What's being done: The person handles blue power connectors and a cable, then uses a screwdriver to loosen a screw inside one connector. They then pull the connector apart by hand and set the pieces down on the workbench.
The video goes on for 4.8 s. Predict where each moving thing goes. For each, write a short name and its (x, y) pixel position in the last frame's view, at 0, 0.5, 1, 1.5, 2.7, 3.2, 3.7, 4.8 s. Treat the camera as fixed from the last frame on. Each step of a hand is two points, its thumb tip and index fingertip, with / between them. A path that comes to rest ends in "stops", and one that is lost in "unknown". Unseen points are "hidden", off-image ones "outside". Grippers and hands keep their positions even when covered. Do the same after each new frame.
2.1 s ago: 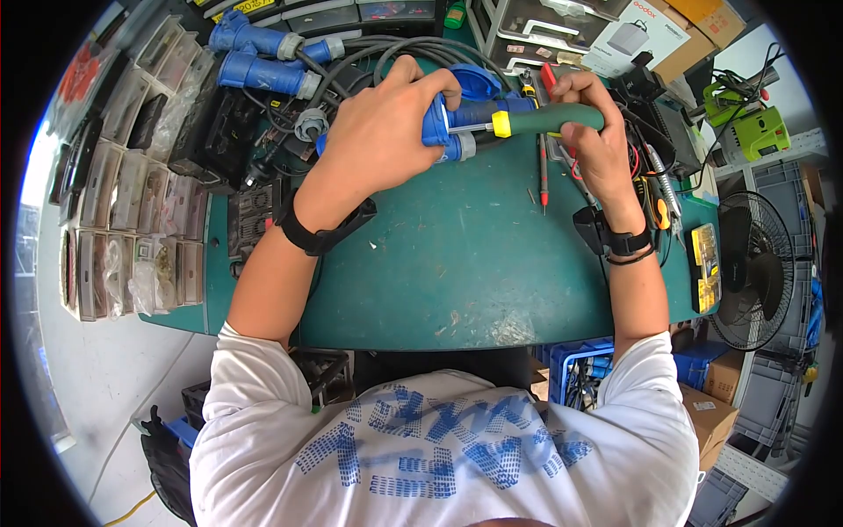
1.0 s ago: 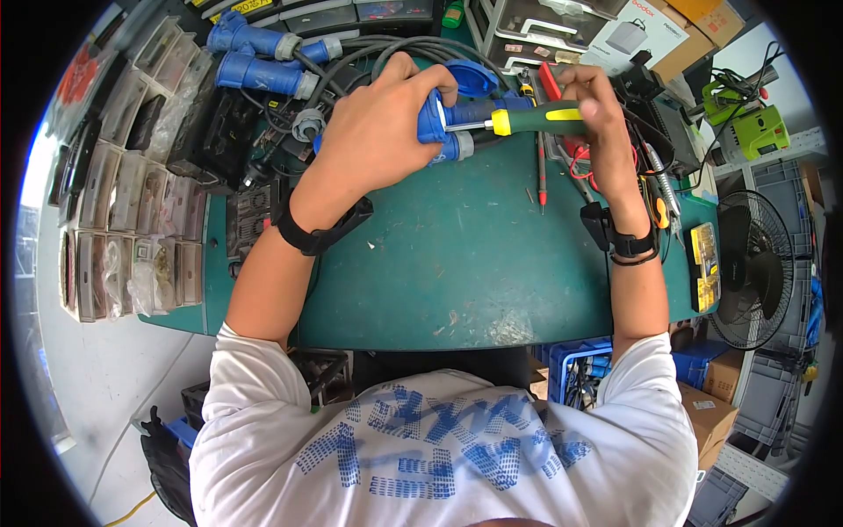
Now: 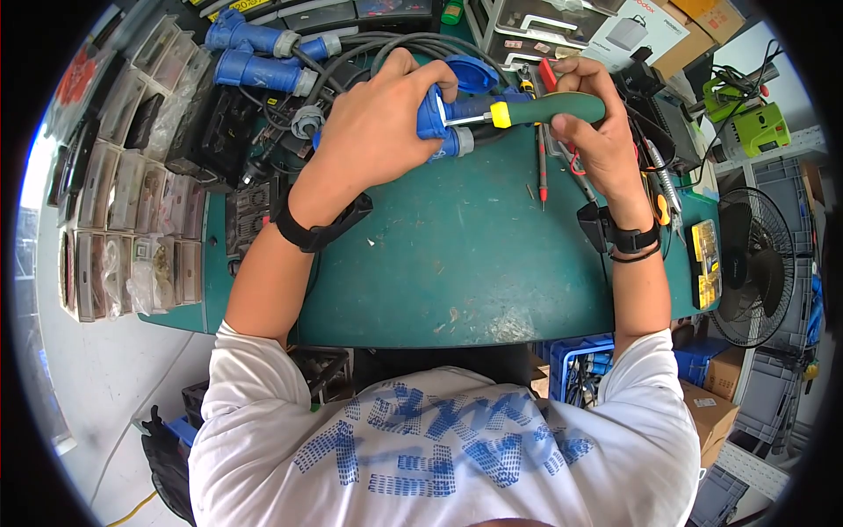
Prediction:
green and yellow screwdriver: (527, 112) (529, 116) (612, 89) (547, 105) hidden (540, 102) stops
blue power connector with hinged lid: (398, 112) (400, 114) (400, 114) (404, 122) (440, 154) (470, 149) (513, 132) (521, 120)
dark gray power cable: (393, 40) (393, 40) (393, 40) (393, 40) (393, 40) (393, 40) (412, 128) (419, 117)
left hand: (427, 135)/(436, 96) (429, 139)/(437, 99) (429, 138)/(438, 98) (433, 145)/(446, 106) (451, 176)/(475, 143) (454, 187)/(494, 129) (377, 146)/(404, 118) (433, 122)/(444, 99)
right hand: (563, 96)/(549, 73) (551, 108)/(542, 91) (637, 94)/(633, 74) (553, 125)/(551, 95) (512, 138)/(512, 90) (537, 139)/(511, 103) (577, 128)/(553, 112) (575, 119)/(551, 100)

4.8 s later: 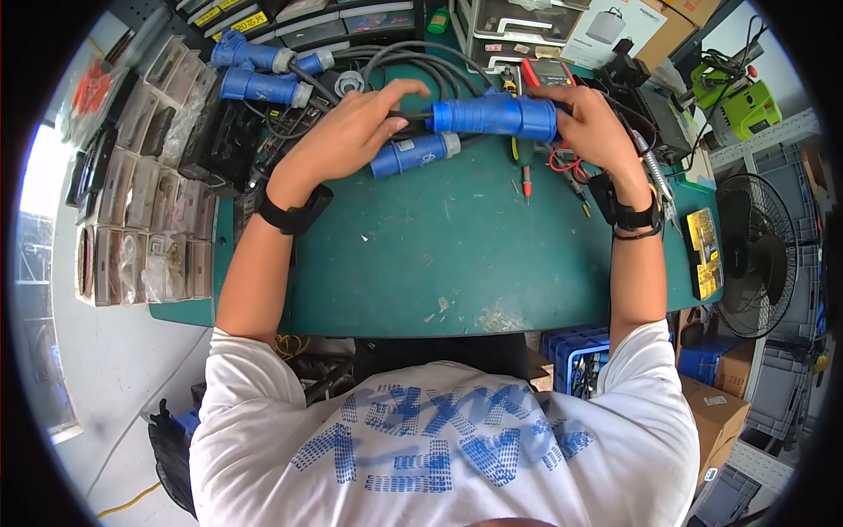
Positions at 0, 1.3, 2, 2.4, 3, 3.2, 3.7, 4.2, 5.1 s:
blue power connector with hinged lid: (498, 117) (476, 132) (471, 139) (478, 138) (474, 153) (472, 151) (463, 95) (509, 102) (512, 99)
dark gray power cable: (402, 121) (339, 111) (337, 116) (338, 116) (336, 114) (334, 115) (322, 104) (339, 116) (427, 113)
left hand: (411, 124)/(421, 102) (442, 152)/(436, 120) (435, 162)/(444, 131) (457, 161)/(466, 121) (438, 176)/(455, 129) (439, 175)/(460, 130) (437, 132)/(446, 81) (451, 141)/(460, 97) (430, 122)/(421, 114)
right hand: (549, 111)/(526, 96) (546, 106)/(528, 86) (540, 115)/(519, 103) (540, 117)/(519, 96) (540, 98)/(548, 97) (527, 87)/(534, 104) (518, 76)/(492, 108) (545, 74)/(534, 92) (544, 77)/(534, 96)

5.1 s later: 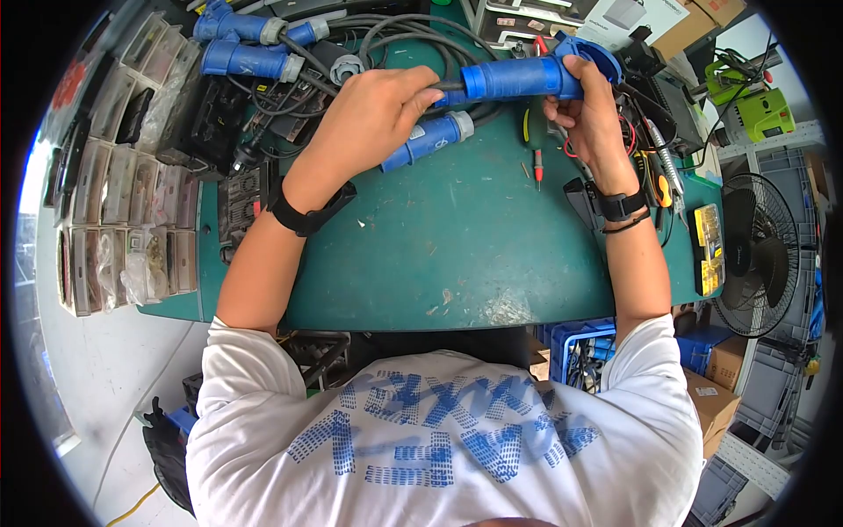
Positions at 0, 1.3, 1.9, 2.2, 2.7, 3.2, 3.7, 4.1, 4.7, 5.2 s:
blue power connector with hinged lid: (529, 78) (507, 93) (500, 98) (511, 91) (533, 69) (530, 75) (522, 77) (518, 75) (479, 122) (449, 151)
dark gray power cable: (436, 87) (406, 108) (405, 117) (417, 112) (431, 80) (434, 89) (428, 88) (426, 86) (353, 97) (353, 97)
left hand: (440, 97)/(430, 88) (456, 126)/(457, 77) (452, 133)/(454, 86) (467, 125)/(465, 83) (435, 91)/(428, 82) (434, 99)/(433, 85) (428, 97)/(429, 82) (429, 96)/(427, 82) (460, 156)/(506, 66) (454, 173)/(508, 86)
right hand: (568, 56)/(553, 75) (565, 74)/(557, 98) (556, 69)/(552, 105) (570, 61)/(568, 95) (587, 49)/(593, 100) (579, 58)/(584, 90) (571, 58)/(577, 94) (570, 58)/(573, 95) (461, 143)/(479, 109) (529, 99)/(531, 114)

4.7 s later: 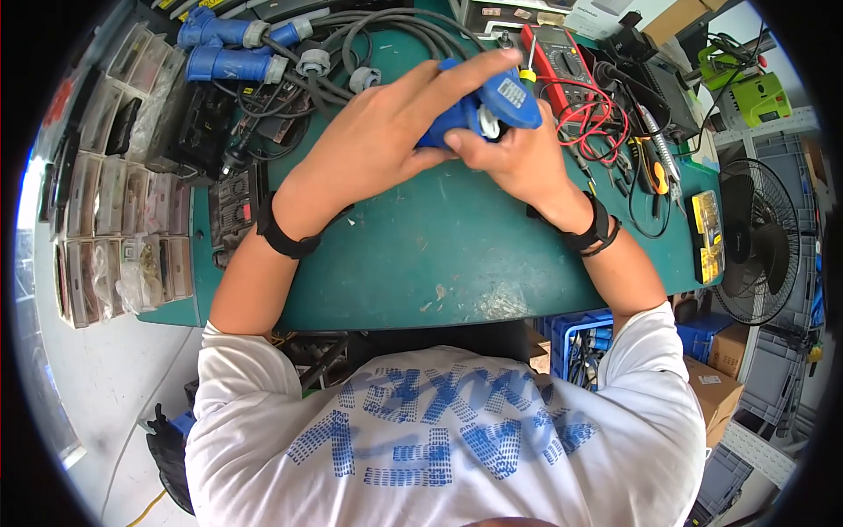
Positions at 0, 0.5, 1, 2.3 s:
blue power connector with hinged lid: (464, 113) (433, 144) (428, 128) (432, 128)
left hand: (446, 149)/(487, 54) (440, 167)/(491, 74) (444, 151)/(487, 74) (443, 140)/(484, 67)
right hand: (445, 136)/(464, 101) (512, 87)/(517, 102) (497, 87)/(520, 74) (477, 147)/(468, 104)

